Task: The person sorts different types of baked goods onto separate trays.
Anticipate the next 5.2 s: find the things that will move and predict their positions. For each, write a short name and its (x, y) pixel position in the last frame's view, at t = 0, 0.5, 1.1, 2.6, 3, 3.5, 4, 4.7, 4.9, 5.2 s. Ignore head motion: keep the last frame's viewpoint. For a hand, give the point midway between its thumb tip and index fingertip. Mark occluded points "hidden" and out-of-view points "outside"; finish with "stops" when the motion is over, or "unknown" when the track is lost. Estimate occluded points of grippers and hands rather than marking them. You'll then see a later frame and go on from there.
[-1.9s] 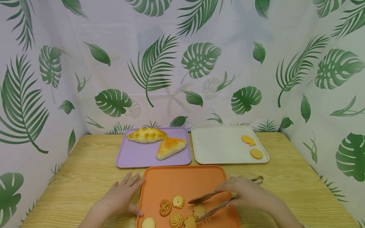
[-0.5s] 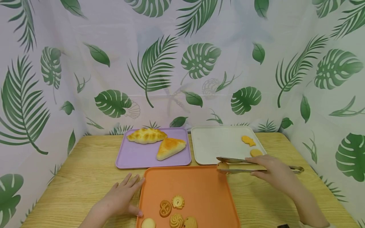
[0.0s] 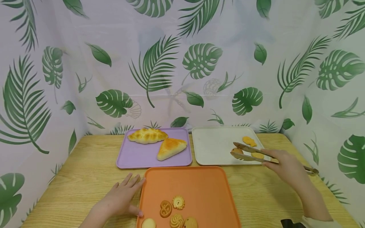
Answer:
metal tongs: (273, 160) (264, 150) (259, 146) (249, 155) (229, 166) (212, 182) (207, 190) (206, 188) (208, 187) (211, 184)
round dotted cookie: (237, 153) (237, 141) (234, 139) (231, 141) stops
pale scalloped cookie: (179, 203) (179, 203) (179, 203) (179, 203) (179, 203) (179, 203) (179, 203) (177, 193) (179, 192) (182, 187)
right hand: (260, 154) (254, 144) (249, 140) (240, 148) (222, 160) (207, 177) (198, 185) (202, 183) (203, 183) (206, 179)

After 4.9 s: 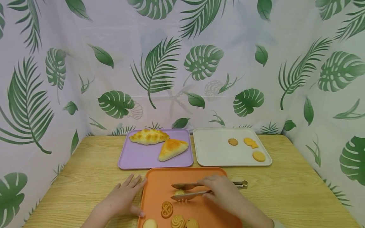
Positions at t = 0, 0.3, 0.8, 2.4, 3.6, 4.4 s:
metal tongs: (209, 188) (213, 185) (231, 170) (268, 163) (243, 164) (217, 192)
pale scalloped cookie: (180, 193) (183, 188) (198, 168) (240, 154) hidden (238, 155)
right hand: (204, 184) (207, 180) (222, 164) (256, 154) (233, 158) (216, 189)

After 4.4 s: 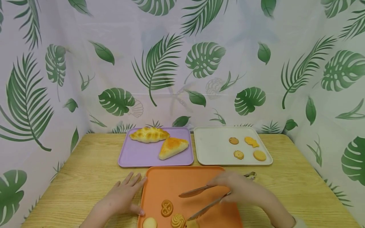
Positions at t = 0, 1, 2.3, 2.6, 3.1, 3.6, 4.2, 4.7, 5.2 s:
metal tongs: (218, 191) (219, 185) (233, 172) (243, 163) (251, 154) (245, 147) (243, 144) (244, 146) (246, 150)
round dotted cookie: (192, 224) (193, 199) (203, 180) (211, 164) (220, 149) (219, 141) stops
right hand: (216, 188) (216, 181) (226, 169) (234, 160) (240, 148) (237, 141) (236, 138) (237, 138) (238, 143)

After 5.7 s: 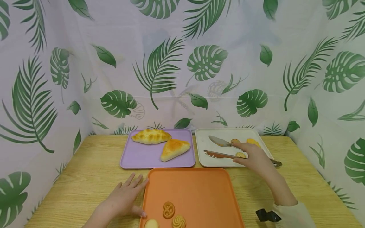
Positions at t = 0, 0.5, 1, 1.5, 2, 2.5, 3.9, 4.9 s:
metal tongs: (243, 155) (229, 165) (211, 187) (202, 199) (203, 197) (215, 181) (239, 161) (255, 158)
swirl butter cookie: (179, 222) (179, 222) (179, 222) (179, 222) (181, 218) (191, 198) (208, 169) (226, 155)
right hand: (234, 148) (222, 162) (210, 184) (201, 196) (203, 194) (213, 180) (232, 160) (245, 153)

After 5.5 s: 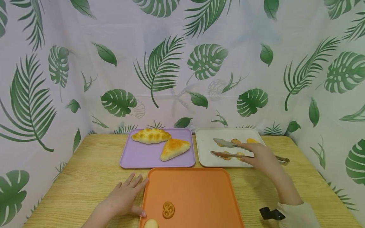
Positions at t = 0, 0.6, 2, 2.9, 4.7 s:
metal tongs: (250, 154) (227, 164) (192, 188) (195, 182) (195, 186)
pretzel-shaped cookie: (168, 210) (168, 210) (168, 210) (170, 201) (170, 206)
right hand: (240, 148) (220, 160) (193, 185) (196, 179) (195, 185)

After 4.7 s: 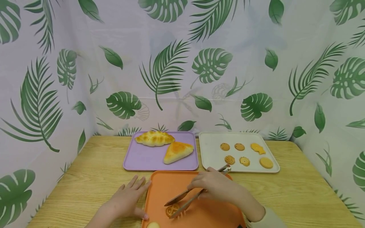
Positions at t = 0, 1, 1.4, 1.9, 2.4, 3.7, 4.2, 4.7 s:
metal tongs: (198, 189) (211, 180) (211, 181) (219, 171) (233, 157) (235, 144) (236, 147) (233, 160)
pretzel-shaped cookie: (172, 210) (186, 197) (186, 199) (193, 183) (203, 164) (212, 144) stops
right hand: (198, 188) (209, 179) (208, 180) (215, 171) (226, 156) (228, 140) (229, 143) (225, 156)

